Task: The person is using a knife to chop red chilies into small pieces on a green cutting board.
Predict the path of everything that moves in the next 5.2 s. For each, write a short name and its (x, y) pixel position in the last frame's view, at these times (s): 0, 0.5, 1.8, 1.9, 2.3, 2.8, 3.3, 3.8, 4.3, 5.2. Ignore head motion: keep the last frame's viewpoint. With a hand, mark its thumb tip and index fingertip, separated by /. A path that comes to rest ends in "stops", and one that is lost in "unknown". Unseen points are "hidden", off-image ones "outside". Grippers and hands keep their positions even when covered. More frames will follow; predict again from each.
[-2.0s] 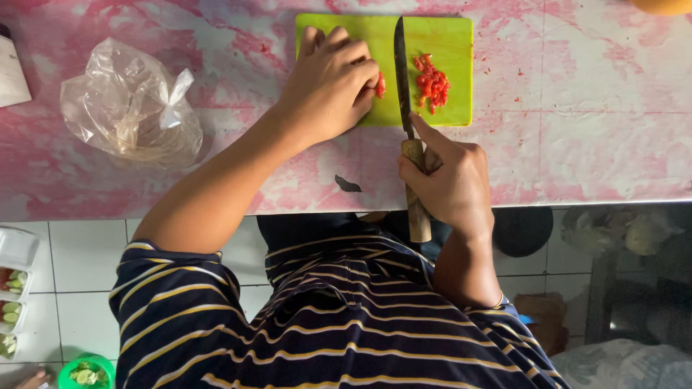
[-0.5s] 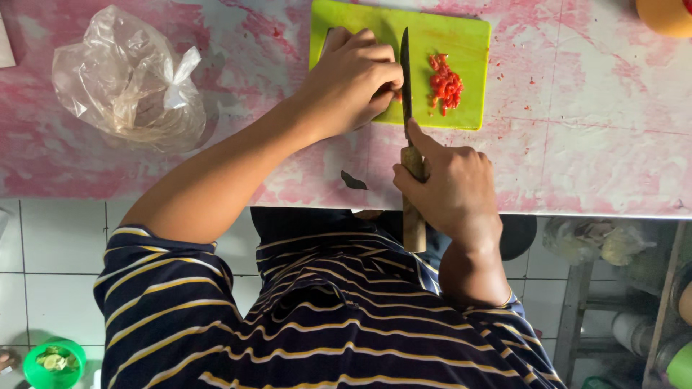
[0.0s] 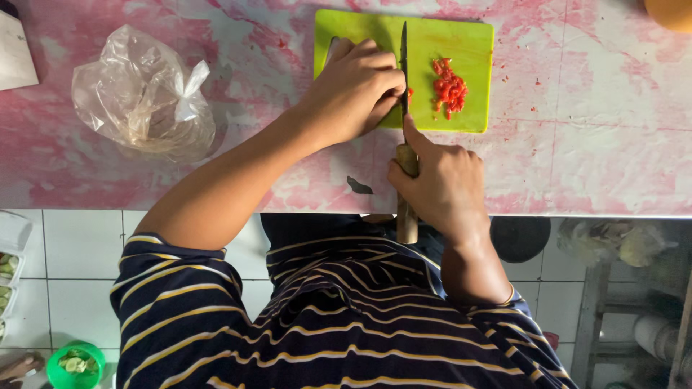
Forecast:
knife with wooden handle: (407, 135) (410, 124) (416, 126) (421, 127) (409, 126) (408, 127) (407, 129) (406, 128) (402, 124) (440, 136)
red chilies: (407, 95) (412, 95) (401, 96) (400, 97) (403, 99) (407, 102) (408, 103) (409, 101) (407, 99) (392, 87)
left hand: (393, 102)/(389, 101) (391, 100)/(392, 101) (390, 97)/(390, 94) (391, 96)/(389, 92) (390, 100)/(391, 99) (390, 98)/(393, 99) (389, 100)/(389, 102) (393, 98)/(387, 99) (390, 96)/(391, 95) (388, 87)/(395, 86)
right hand: (393, 164)/(405, 119) (396, 155)/(409, 106) (405, 159)/(416, 112) (409, 160)/(419, 112) (399, 159)/(408, 112) (399, 157)/(407, 112) (397, 161)/(405, 113) (396, 160)/(406, 115) (390, 153)/(402, 108) (431, 167)/(446, 126)

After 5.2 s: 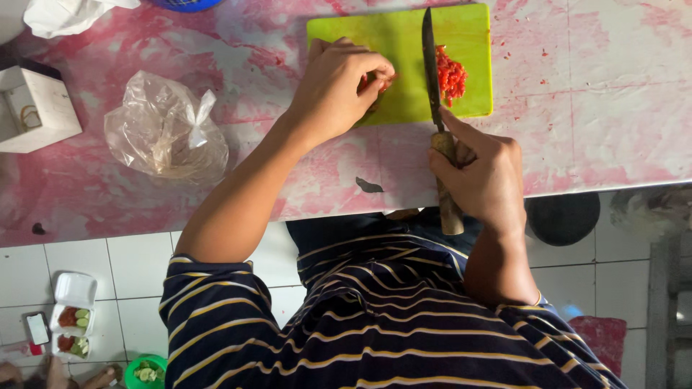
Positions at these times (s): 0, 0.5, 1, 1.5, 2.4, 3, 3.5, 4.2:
knife with wooden handle: (439, 123) (416, 121) (413, 125) (410, 124) (402, 119) (411, 127) (408, 120) (403, 123)
left hand: (381, 82)/(387, 80) (388, 90)/(385, 91) (385, 91)/(389, 90) (382, 89)/(389, 90) (385, 91)/(386, 88) (385, 89)/(387, 85) (386, 90)/(385, 85) (378, 93)/(381, 95)
right hand: (435, 156)/(445, 112) (409, 150)/(415, 106) (406, 154)/(408, 107) (404, 155)/(406, 107) (396, 150)/(397, 100) (407, 157)/(401, 109) (404, 150)/(400, 101) (397, 156)/(396, 106)

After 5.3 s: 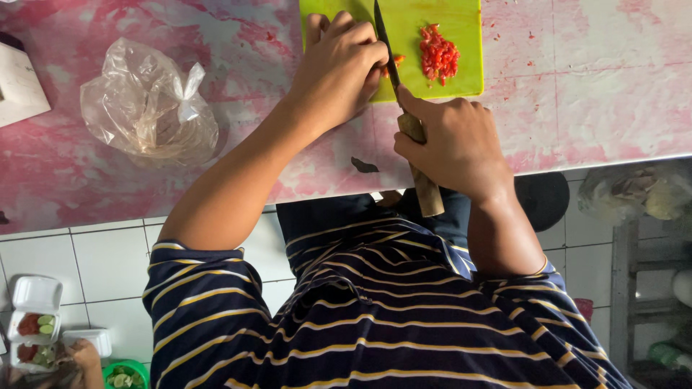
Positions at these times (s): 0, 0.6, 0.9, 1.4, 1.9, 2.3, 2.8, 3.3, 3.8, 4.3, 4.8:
right hand: (401, 140)/(399, 90) (406, 143)/(402, 95) (400, 143)/(396, 95) (403, 141)/(398, 93) (403, 141)/(400, 94) (400, 132)/(397, 86) (397, 135)/(396, 86) (402, 144)/(402, 96) (392, 148)/(396, 96) (382, 137)/(388, 87) (388, 133)/(396, 79)

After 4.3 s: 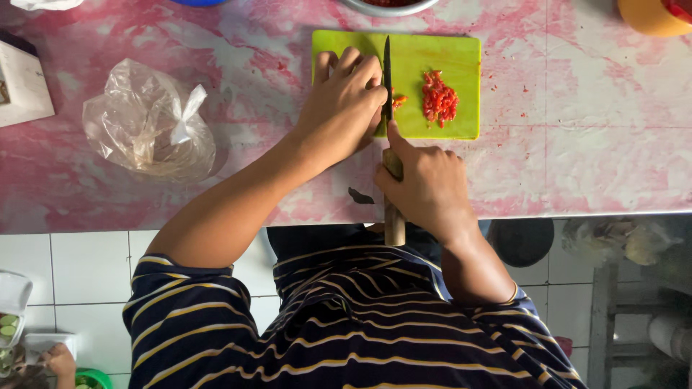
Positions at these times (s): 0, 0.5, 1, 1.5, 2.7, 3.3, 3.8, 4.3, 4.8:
knife with wooden handle: (391, 140) (396, 135) (384, 146) (362, 136) (335, 138) (337, 131) (337, 134) (330, 138) (317, 146)
red chilies: (394, 104) (387, 107) (383, 108) (341, 106) (313, 105) (320, 102) (322, 100) (319, 102) (292, 121)
clear knotted plastic bag: (149, 122) (149, 122) (149, 122) outside outside outside outside outside outside
left hand: (377, 110)/(374, 106) (371, 108)/(371, 108) (370, 117)/(367, 114) (299, 122)/(317, 92) (311, 121)/(317, 96) (306, 127)/(325, 94) (303, 133)/(325, 92) (285, 121)/(313, 103) (278, 142)/(294, 113)
right hand: (379, 169)/(387, 123) (385, 166)/(396, 117) (374, 177)/(382, 129) (348, 165)/(361, 116) (323, 176)/(335, 122) (327, 163)/(338, 115) (329, 169)/(340, 116) (324, 169)/(329, 118) (318, 181)/(317, 128)

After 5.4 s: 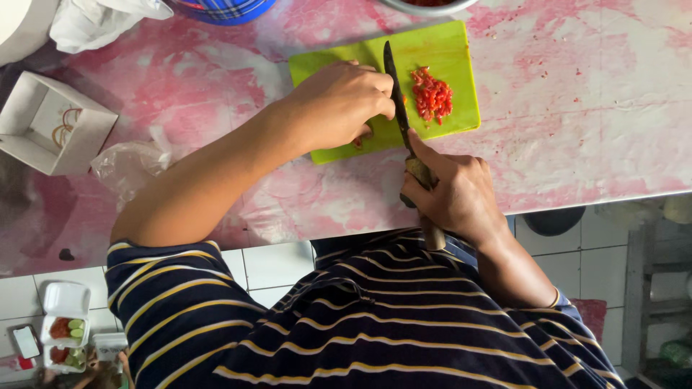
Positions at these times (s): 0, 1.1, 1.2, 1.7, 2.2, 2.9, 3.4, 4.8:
knife with wooden handle: (411, 149) (436, 139) (440, 136) (425, 123) (424, 135) (416, 133) (421, 129) (416, 141)
red chilies: (361, 140) (410, 99) (407, 100) (405, 94) (403, 97) (387, 108) (383, 110) (397, 104)
clear knotted plastic bag: (132, 171) (209, 158) (212, 162) (196, 164) stops
left hand: (362, 135)/(381, 119) (398, 103)/(400, 103) (394, 104)/(397, 103) (394, 102)/(398, 97) (394, 105)/(393, 103) (396, 111)/(398, 105) (391, 112)/(398, 105) (396, 109)/(393, 104)
right hand: (406, 180)/(411, 133) (429, 166)/(435, 121) (430, 164)/(438, 120) (417, 150)/(418, 104) (417, 159)/(419, 116) (408, 161)/(410, 113) (416, 160)/(415, 113) (409, 173)/(412, 124)

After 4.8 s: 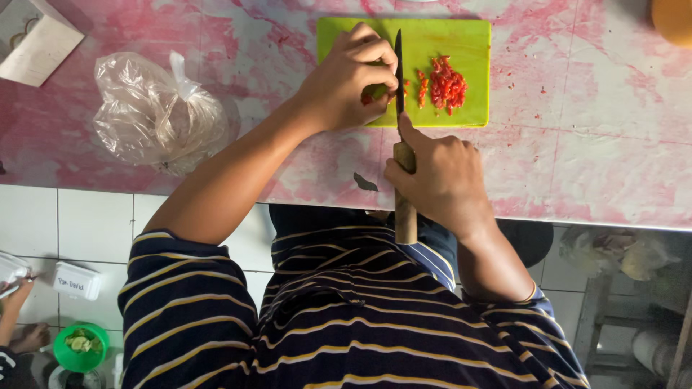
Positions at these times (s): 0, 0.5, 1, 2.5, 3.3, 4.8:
knife with wooden handle: (402, 136) (398, 125) (401, 129) (443, 133) (417, 139) (407, 137)
red chilies: (389, 95) (384, 98) (386, 95) (393, 103) (403, 98) (395, 100)
right hand: (390, 167)/(401, 118) (382, 155)/(395, 104) (387, 159)/(400, 110) (433, 161)/(450, 111) (408, 166)/(418, 121) (397, 167)/(409, 122)

